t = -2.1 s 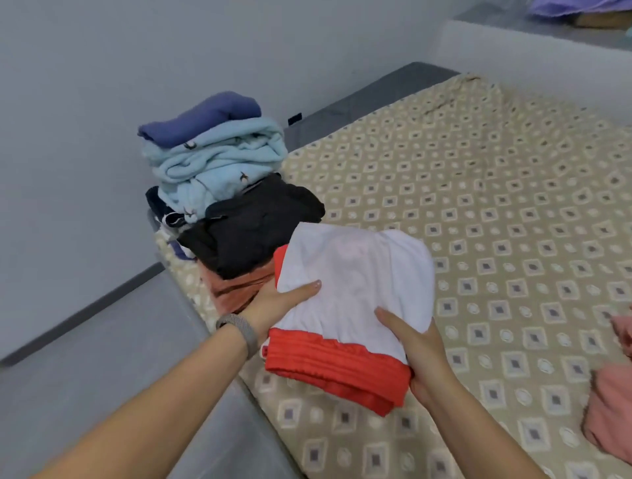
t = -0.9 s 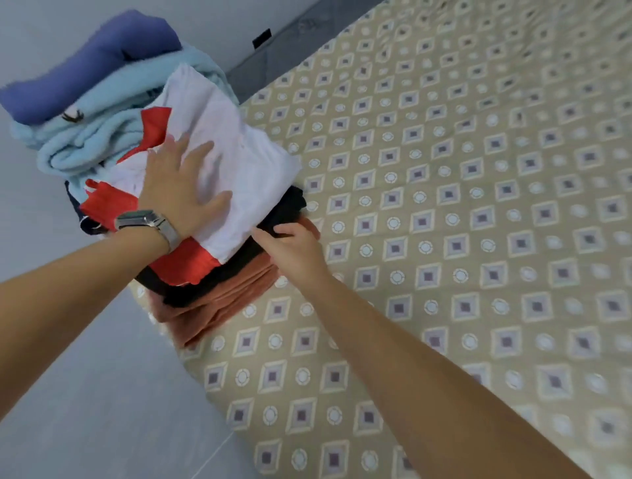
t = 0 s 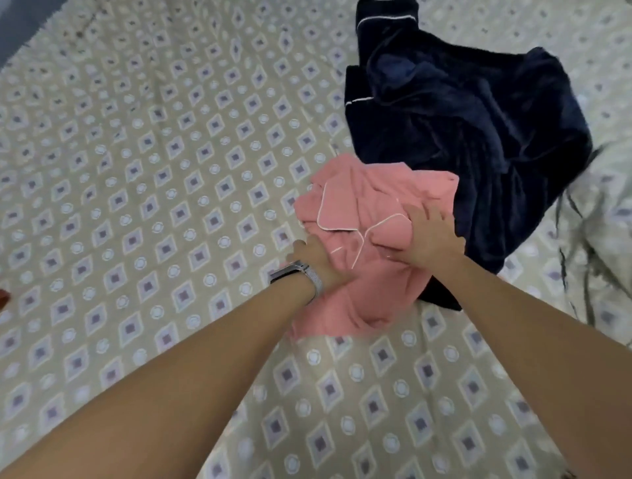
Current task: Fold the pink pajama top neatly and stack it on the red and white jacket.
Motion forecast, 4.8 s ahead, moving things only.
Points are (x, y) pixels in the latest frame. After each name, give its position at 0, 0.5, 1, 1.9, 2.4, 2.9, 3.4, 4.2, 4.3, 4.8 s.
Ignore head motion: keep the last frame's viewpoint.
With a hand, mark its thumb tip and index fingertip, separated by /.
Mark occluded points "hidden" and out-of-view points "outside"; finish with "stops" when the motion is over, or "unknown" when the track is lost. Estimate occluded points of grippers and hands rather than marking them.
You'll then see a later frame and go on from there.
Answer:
pink pajama top: (373, 237) (365, 227) (370, 223) (368, 356) outside outside outside outside outside outside
left hand: (367, 266)/(322, 248) (338, 278)/(326, 270) (383, 353)/(379, 347) outside outside unknown
right hand: (376, 253)/(403, 203) (399, 272)/(395, 283) (413, 346)/(396, 356) outside unknown

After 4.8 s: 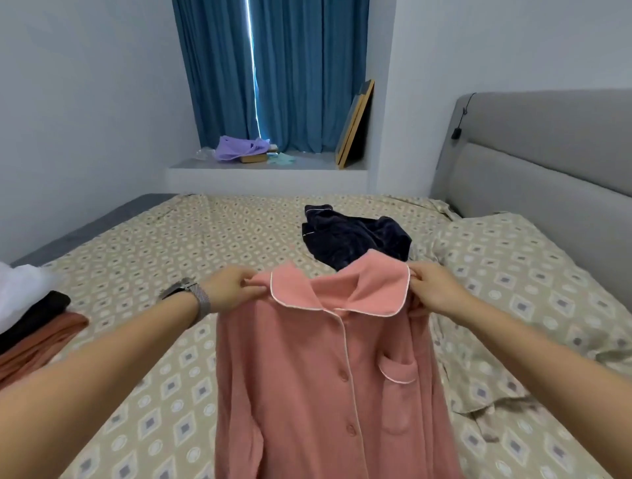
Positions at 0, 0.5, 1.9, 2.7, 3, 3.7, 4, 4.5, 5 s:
pink pajama top: (331, 375) (327, 346) (327, 390) (309, 394) (304, 395) (324, 400) (325, 397) (323, 369) (323, 369)
left hand: (263, 288)/(253, 296) (278, 283)/(278, 287) (290, 418)/(284, 414) (301, 404)/(309, 425) (297, 416)/(294, 428) (306, 421)/(297, 427) (329, 439)/(328, 415) (285, 458)/(288, 449) (325, 408)/(310, 400)
right hand: (412, 278)/(397, 286) (365, 282)/(361, 285) (378, 396)/(386, 379) (338, 389)/(335, 379) (310, 424)/(303, 415) (458, 433)/(457, 423) (384, 379)/(380, 383) (375, 310)/(374, 319) (378, 316)/(368, 319)

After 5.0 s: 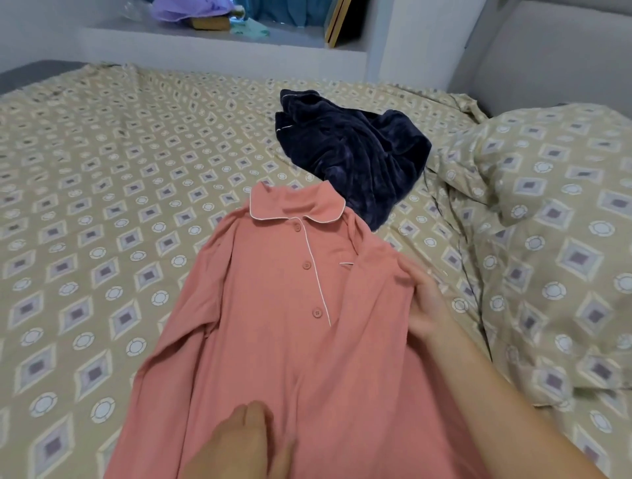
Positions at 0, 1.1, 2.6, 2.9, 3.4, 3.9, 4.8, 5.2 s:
pink pajama top: (301, 341) (310, 349) (264, 396) (285, 384) (315, 367) (331, 365) (328, 356) (328, 358)
left hand: (304, 429)/(278, 400) outside/(204, 463) (103, 338)/(114, 337) (141, 338)/(148, 363) (226, 270)/(257, 287) (245, 299)/(250, 299) (232, 275)/(244, 265) (240, 290)/(246, 280)
right hand: (394, 258)/(375, 258) (379, 275)/(375, 267) (55, 410)/(88, 385) unknown

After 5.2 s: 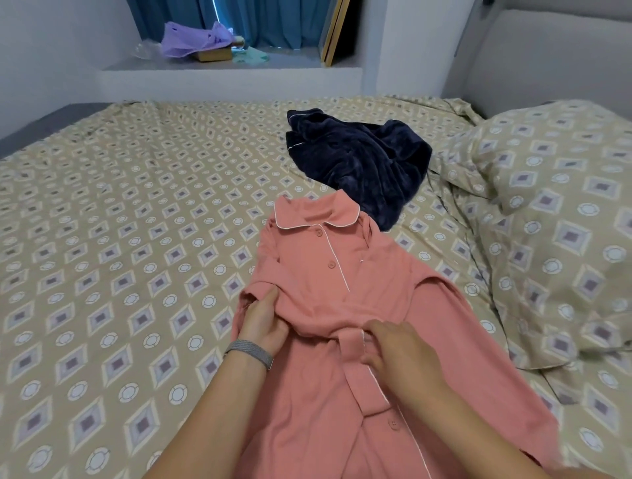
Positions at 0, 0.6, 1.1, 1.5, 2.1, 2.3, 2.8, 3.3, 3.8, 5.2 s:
pink pajama top: (360, 341) (360, 352) (363, 355) (362, 353) (364, 351) (362, 348) (347, 331) (343, 304) (363, 337) (367, 392)
left hand: (279, 288)/(282, 280) (280, 292)/(273, 278) (270, 285)/(281, 278) (266, 292)/(251, 280) (276, 296)/(276, 289) (266, 292)/(266, 286) (294, 297)/(279, 303) (294, 254)/(278, 256) (276, 283)/(292, 261) (270, 334)/(230, 342)
right hand: (358, 352)/(360, 330) (428, 328)/(410, 396) (425, 409)/(409, 399) (438, 443)/(458, 424) (454, 405)/(470, 388) (445, 382)/(473, 386) (387, 305)/(388, 283) (358, 242)/(367, 239) (405, 261)/(422, 257) (437, 308)/(465, 290)

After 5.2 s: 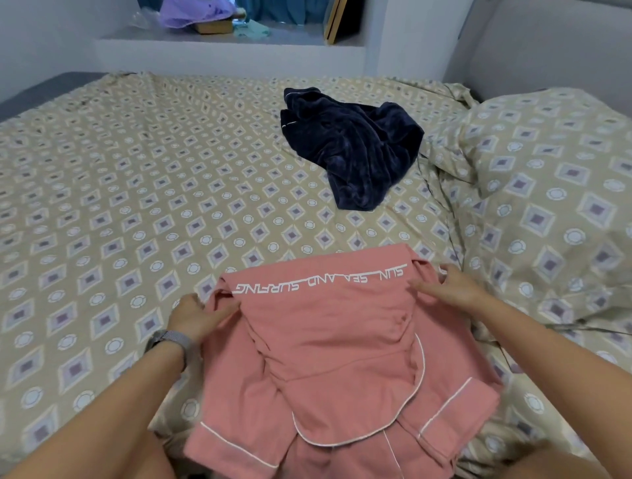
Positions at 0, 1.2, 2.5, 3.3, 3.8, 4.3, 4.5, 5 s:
pink pajama top: (336, 356) (327, 312) (336, 365) (330, 347) (331, 349) (328, 340) (323, 352) (327, 378)
left hand: (246, 298)/(212, 306) (264, 228)/(255, 231) (234, 345)/(215, 372) (243, 307)/(235, 296) (291, 397)/(290, 317) (262, 380)/(304, 355) (266, 412)/(298, 370) (270, 340)/(271, 295)
right hand: (407, 283)/(437, 269) (365, 216)/(373, 216) (445, 311)/(444, 323) (421, 272)/(412, 272) (399, 374)/(409, 300) (423, 368)/(393, 321) (443, 381)/(402, 355) (385, 331)/(392, 284)

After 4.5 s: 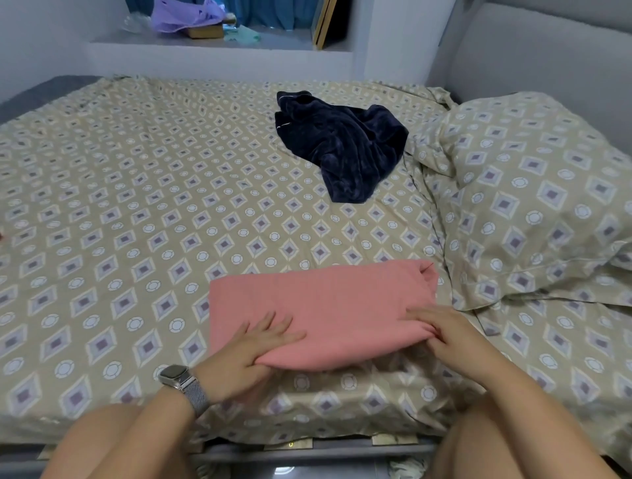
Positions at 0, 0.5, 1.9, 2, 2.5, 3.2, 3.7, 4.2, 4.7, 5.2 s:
pink pajama top: (326, 316) (329, 338) (330, 334) (330, 328) (220, 354) (261, 328) (275, 329) (127, 228) outside outside
left hand: (279, 367)/(306, 328) (281, 306)/(278, 272) (312, 348)/(322, 325) (297, 333)/(306, 319) (178, 296)/(205, 312) (240, 304)/(234, 303) (262, 313)/(255, 304) (96, 221)/(104, 226) outside outside
right hand: (426, 339)/(392, 320) (377, 299)/(382, 261) (381, 300)/(406, 291) (383, 286)/(415, 254) (216, 288)/(205, 280) (290, 292)/(317, 293) (307, 292)/(309, 301) (159, 195)/(171, 201) outside outside

